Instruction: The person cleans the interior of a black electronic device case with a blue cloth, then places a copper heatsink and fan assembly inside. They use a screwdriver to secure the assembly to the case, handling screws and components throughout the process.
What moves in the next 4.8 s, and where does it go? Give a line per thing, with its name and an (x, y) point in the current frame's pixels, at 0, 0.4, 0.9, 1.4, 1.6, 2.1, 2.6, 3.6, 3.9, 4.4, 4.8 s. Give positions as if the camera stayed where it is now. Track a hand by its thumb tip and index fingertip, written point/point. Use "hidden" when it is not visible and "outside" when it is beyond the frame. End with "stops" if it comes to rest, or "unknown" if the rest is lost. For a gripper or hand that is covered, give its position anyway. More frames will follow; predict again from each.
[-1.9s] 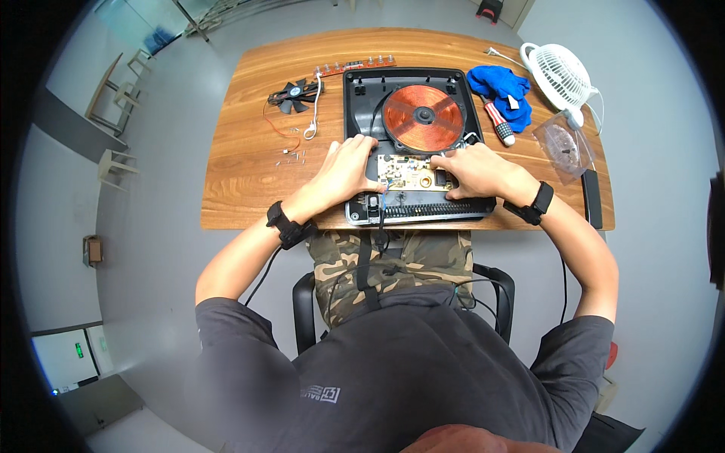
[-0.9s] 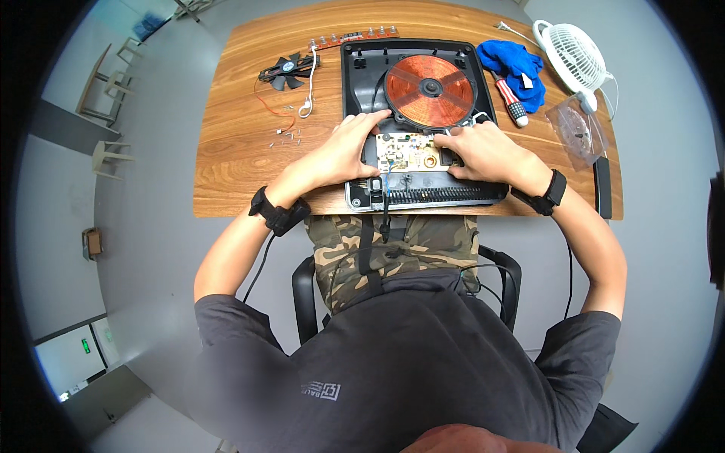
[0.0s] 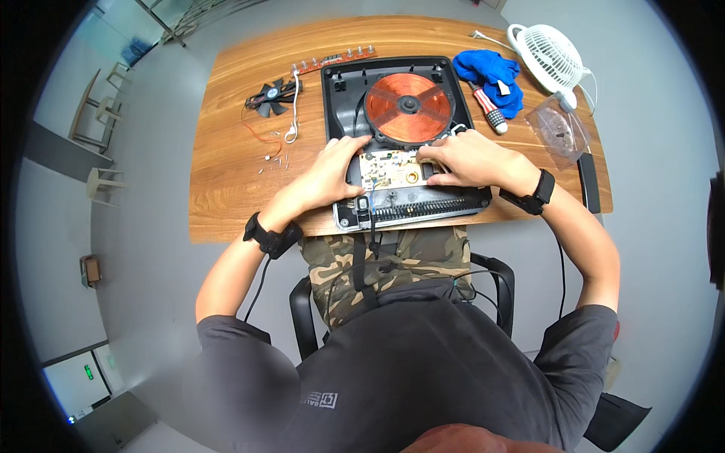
red and white flag-pattern screwdriver: (485, 103) (484, 96) (486, 95) (487, 89) (479, 62) (395, 71) (384, 102) (427, 116) (437, 116) (444, 124) (439, 135)
left hand: (362, 188)/(371, 135) (365, 187)/(374, 138) (368, 197)/(373, 151) (269, 149)/(269, 143) (273, 164)/(271, 157) (274, 167)/(274, 162) (308, 141)/(304, 135) (371, 156)/(382, 150) (373, 155)/(393, 150) (376, 154)/(389, 146) (373, 152)/(381, 143)
right hand: (432, 178)/(427, 159) (484, 105)/(493, 95) (492, 110)/(497, 95) (493, 101)/(502, 93) (486, 76)/(495, 74) (413, 83)/(424, 75) (407, 114)/(408, 90) (449, 125)/(450, 108) (459, 126)/(461, 109) (463, 131)/(466, 116) (458, 143)/(461, 125)

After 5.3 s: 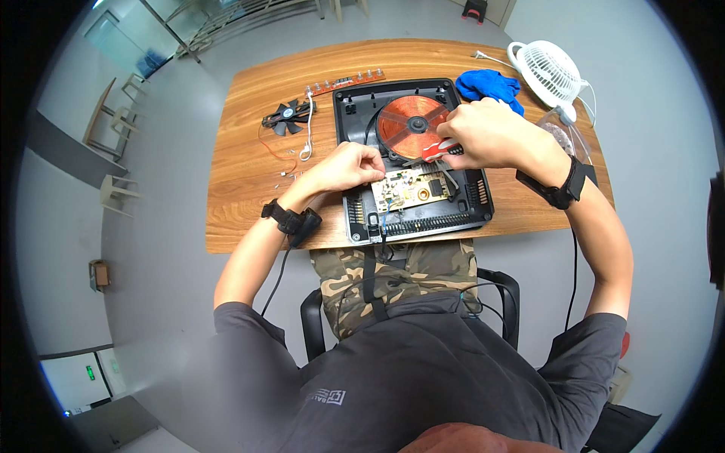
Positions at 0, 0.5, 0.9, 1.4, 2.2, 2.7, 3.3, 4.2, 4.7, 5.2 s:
red and white flag-pattern screwdriver: (434, 151) (423, 150) (415, 147) (422, 140) (424, 145) (426, 142) (429, 139) (432, 136) (439, 133) (436, 140)
left hand: (382, 176)/(382, 174) (385, 184)/(384, 181) (386, 189)/(383, 185) (386, 190)/(384, 178) (391, 180)/(389, 168) (383, 172)/(384, 168) (387, 163)/(387, 162) (387, 159)/(388, 155) (379, 179)/(383, 159) (381, 222)/(388, 179)
right hand: (451, 160)/(456, 141) (439, 150)/(442, 133) (429, 142)/(432, 126) (445, 136)/(447, 122) (450, 145)/(451, 129) (447, 144)/(447, 130) (453, 140)/(451, 127) (453, 133)/(452, 122) (459, 134)/(463, 118) (458, 140)/(456, 124)

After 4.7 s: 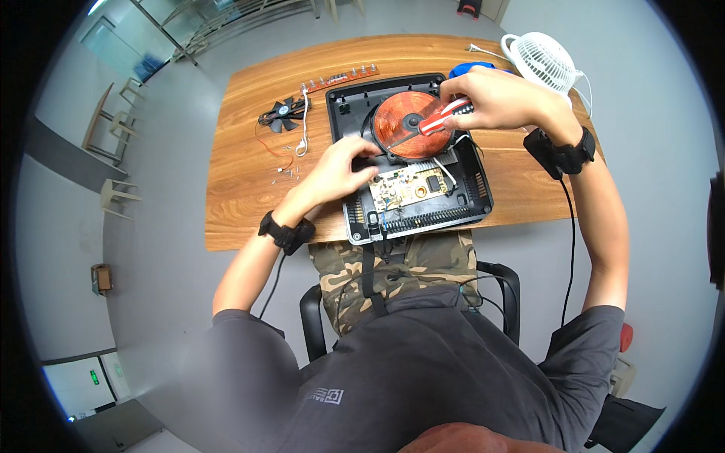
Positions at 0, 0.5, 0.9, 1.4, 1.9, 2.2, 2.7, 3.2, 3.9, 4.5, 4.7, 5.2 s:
red and white flag-pattern screwdriver: (432, 123) (429, 131) (418, 153) (406, 162) (399, 168) (393, 172) (390, 174) (384, 177) (368, 185) (369, 186) (369, 188) (380, 188)
small silver screw: (385, 149) (386, 155) (385, 180) (378, 187) hidden hidden hidden hidden hidden hidden hidden hidden
left hand: (375, 172)/(378, 152) (377, 215)/(384, 172) (378, 210)/(386, 167) (371, 208)/(384, 171) (371, 205)/(384, 170) (371, 207)/(384, 171) (370, 206)/(384, 172) (370, 207)/(384, 174) (376, 205)/(379, 187) (374, 206)/(382, 171) (373, 205)/(381, 164) (373, 207)/(372, 147)
right hand: (451, 123)/(455, 108) (450, 130)/(449, 114) (437, 150)/(435, 134) (423, 160)/(426, 141) (420, 168)/(416, 149) (414, 172)/(409, 153) (409, 177)/(403, 158) (398, 174)/(395, 157) (378, 186)/(356, 167) (367, 182)/(372, 154) (371, 178)/(377, 152) (406, 193)/(380, 164)

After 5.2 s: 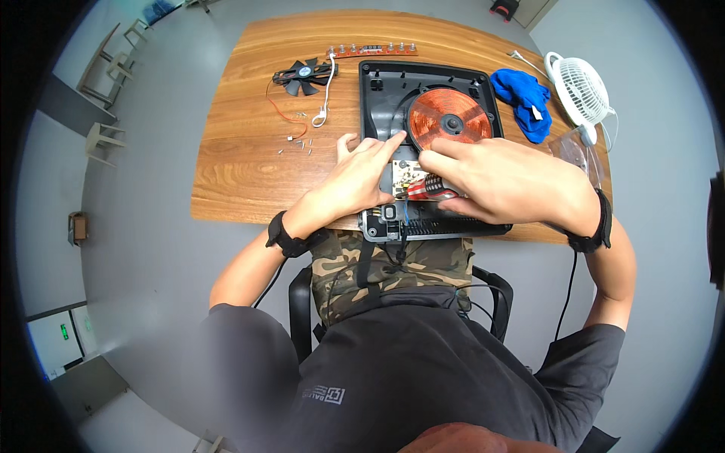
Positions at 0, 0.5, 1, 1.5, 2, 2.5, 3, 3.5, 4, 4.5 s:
red and white flag-pattern screwdriver: (420, 190) (419, 184) (418, 183) (415, 182) (413, 173) (406, 177) stops
left hand: (389, 198)/(403, 134) (389, 199)/(404, 133) (389, 198)/(407, 135) (388, 197)/(407, 137) (388, 193)/(407, 142) (390, 196)/(404, 147) (385, 197)/(402, 151) (388, 195)/(405, 147) (389, 195)/(403, 151) (388, 196)/(397, 159)
right hand: (448, 201)/(426, 162) (452, 197)/(428, 161) (451, 196)/(428, 161) (439, 190)/(431, 158) (433, 173)/(437, 141) (409, 176)/(440, 148) (409, 180)/(411, 151) (419, 171)/(408, 141) (405, 168)/(399, 138) (394, 170)/(411, 143)

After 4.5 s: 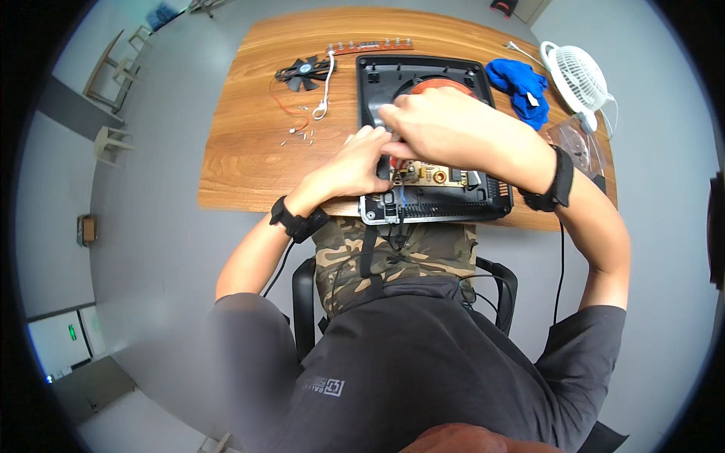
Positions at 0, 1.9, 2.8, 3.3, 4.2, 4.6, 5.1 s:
left hand: (387, 183)/(395, 147) (387, 182)/(396, 145) (381, 185)/(396, 147) (384, 181)/(390, 159) (384, 178)/(392, 143) (386, 179)/(394, 146) (338, 138)/(342, 122)
right hand: (387, 152)/(403, 127) (391, 137)/(393, 116) (398, 156)/(407, 142) (404, 166)/(402, 139) (398, 145)/(417, 124) (400, 144)/(408, 122) (396, 154)/(404, 125)

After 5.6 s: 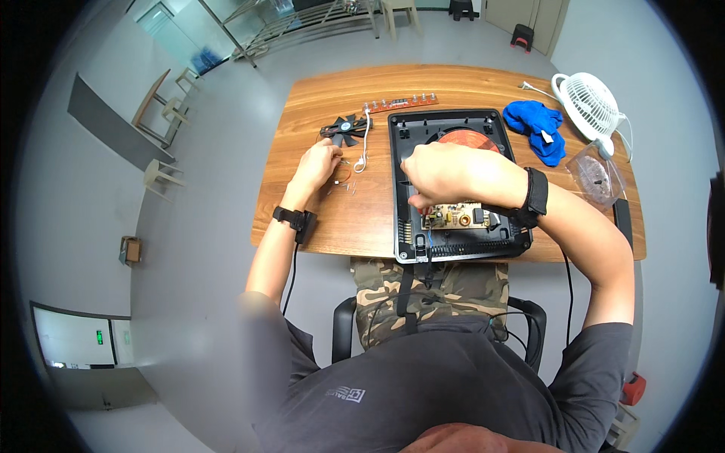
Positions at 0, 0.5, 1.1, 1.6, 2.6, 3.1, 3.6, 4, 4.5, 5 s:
red and white flag-pattern screwdriver: (424, 210) (424, 208) (425, 209) (425, 208) (425, 208) (425, 208) (422, 205) (426, 201) (435, 143) (435, 150)
small silver screw: hidden hidden hidden hidden hidden hidden hidden (385, 165) (413, 168) (416, 172)
left hand: (338, 158)/(339, 154) (356, 156)/(361, 152) (365, 158)/(366, 156) (363, 160)/(363, 155) (361, 156)/(360, 152) (359, 158)/(360, 154) (357, 153)/(355, 151) (383, 167)/(383, 165) (407, 166)/(409, 167) (411, 179)/(408, 176)
right hand: (418, 203)/(429, 182) (420, 203)/(430, 178) (421, 202)/(431, 181) (421, 200)/(431, 179) (420, 199)/(430, 176) (421, 198)/(429, 176) (415, 198)/(428, 178) (422, 197)/(431, 178) (436, 143)/(446, 124) (435, 148)/(446, 132)

